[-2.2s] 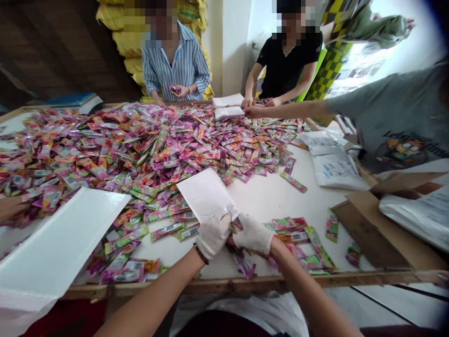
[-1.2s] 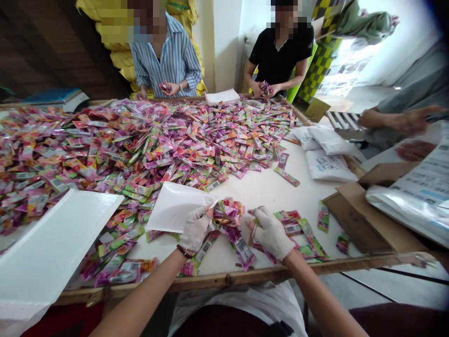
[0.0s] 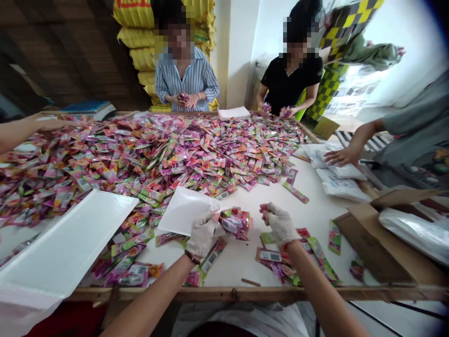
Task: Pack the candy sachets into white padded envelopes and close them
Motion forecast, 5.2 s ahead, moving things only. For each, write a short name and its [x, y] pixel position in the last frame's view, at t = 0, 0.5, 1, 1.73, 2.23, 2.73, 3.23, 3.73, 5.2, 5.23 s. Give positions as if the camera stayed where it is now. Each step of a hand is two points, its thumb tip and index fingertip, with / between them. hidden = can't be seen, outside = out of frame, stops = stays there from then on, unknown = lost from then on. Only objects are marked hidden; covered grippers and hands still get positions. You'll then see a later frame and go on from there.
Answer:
white padded envelope: [188, 212] [209, 198] [233, 183] [238, 215] [237, 221] [234, 234] [234, 224] [239, 217] [330, 181] [330, 181]
bunch of candy sachets: [236, 223] [247, 167] [244, 158] hidden hidden hidden hidden hidden hidden hidden
right hand: [256, 213]/[255, 211] [252, 175]/[257, 177] [262, 162]/[269, 165] [294, 252]/[301, 267] unknown

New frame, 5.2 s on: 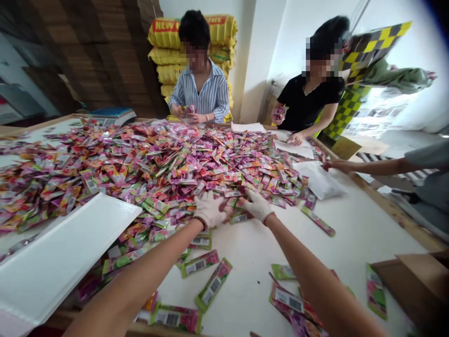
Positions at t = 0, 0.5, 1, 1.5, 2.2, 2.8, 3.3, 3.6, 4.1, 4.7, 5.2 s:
handful of colourful candy sachets: hidden hidden hidden hidden hidden hidden [269, 258] [276, 257] [280, 258] [292, 277] [272, 286]
handful of pink candy sachets: hidden hidden hidden hidden hidden hidden [236, 257] [238, 267] [239, 266] [229, 274] [259, 301]
left hand: [230, 212]/[223, 201] [225, 245]/[223, 223] [226, 218]/[224, 196] [212, 238]/[213, 220] [262, 250]/[264, 252] [238, 249]/[241, 250] [233, 255]/[231, 250] [232, 271]/[244, 263] [238, 270]/[247, 265] [225, 275]/[233, 268] [260, 299]/[258, 298]
right hand: [242, 201]/[244, 193] [287, 242]/[286, 222] [298, 242]/[302, 197] [244, 286]/[254, 244] [293, 267]/[285, 266] [280, 282]/[272, 274] [279, 268]/[272, 258] [283, 269]/[276, 253] [281, 269]/[275, 251] [301, 294]/[289, 264] [280, 297]/[273, 280]

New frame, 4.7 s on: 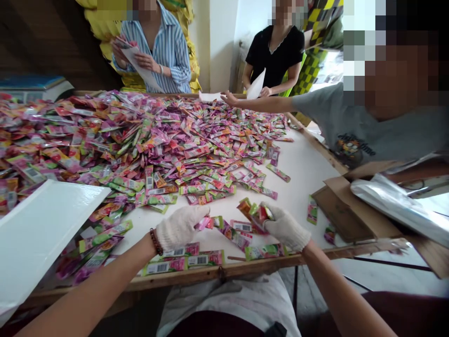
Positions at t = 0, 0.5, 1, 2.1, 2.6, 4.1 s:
handful of colourful candy sachets: [255, 213] [242, 225] [248, 209] [226, 235] [213, 232] [228, 218]
handful of pink candy sachets: [206, 223] [232, 235] [203, 209] [177, 253] [181, 227] [202, 227]
left hand: [202, 224]/[209, 217] [233, 233]/[232, 234] [206, 219]/[207, 208] [176, 265]/[172, 253] [178, 232]/[180, 225] [199, 227]/[199, 226]
right hand: [261, 222]/[254, 206] [247, 229]/[243, 221] [245, 220]/[243, 211] [224, 252]/[219, 234] [216, 238]/[211, 228] [235, 223]/[230, 216]

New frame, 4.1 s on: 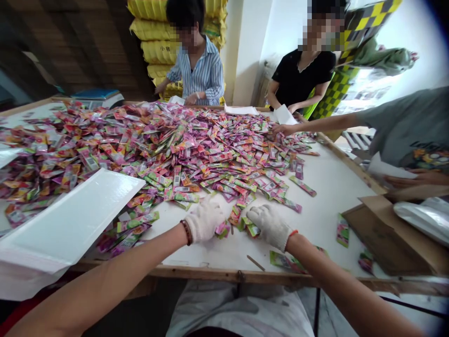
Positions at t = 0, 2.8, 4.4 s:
white padded envelope: [74, 220] [74, 220] [209, 200]
handful of colourful candy sachets: [248, 223] [230, 211] hidden
right hand: [255, 229]/[250, 222] [222, 223]/[224, 219] unknown

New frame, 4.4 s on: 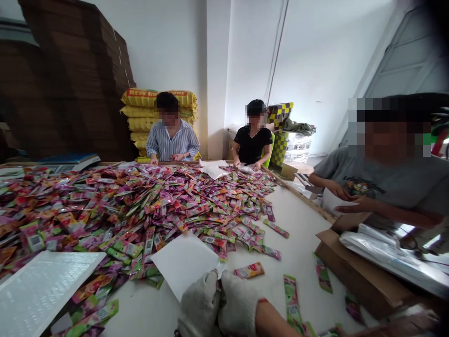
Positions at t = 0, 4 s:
white padded envelope: [187, 266] [202, 227]
left hand: [212, 284]/[216, 281] [198, 204]/[195, 202]

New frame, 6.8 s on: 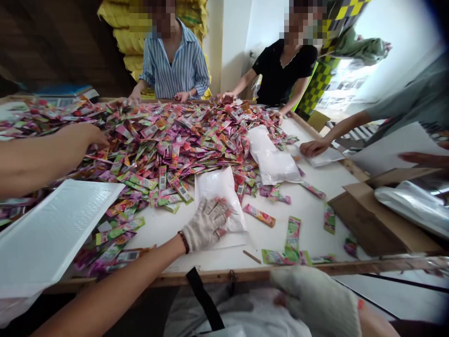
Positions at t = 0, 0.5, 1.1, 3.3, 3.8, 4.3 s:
white padded envelope: [220, 206] [219, 203] [217, 197] [285, 178] stops
left hand: [224, 230]/[232, 212] [219, 240]/[225, 234] [198, 221]/[195, 225] [211, 221]/[212, 206] [227, 201]/[228, 202] [195, 200]/[199, 198]
right hand: [280, 295]/[275, 291] [259, 240]/[246, 237] [244, 212]/[243, 217] [243, 220]/[241, 209] [258, 212]/[246, 204] [234, 223]/[231, 222]

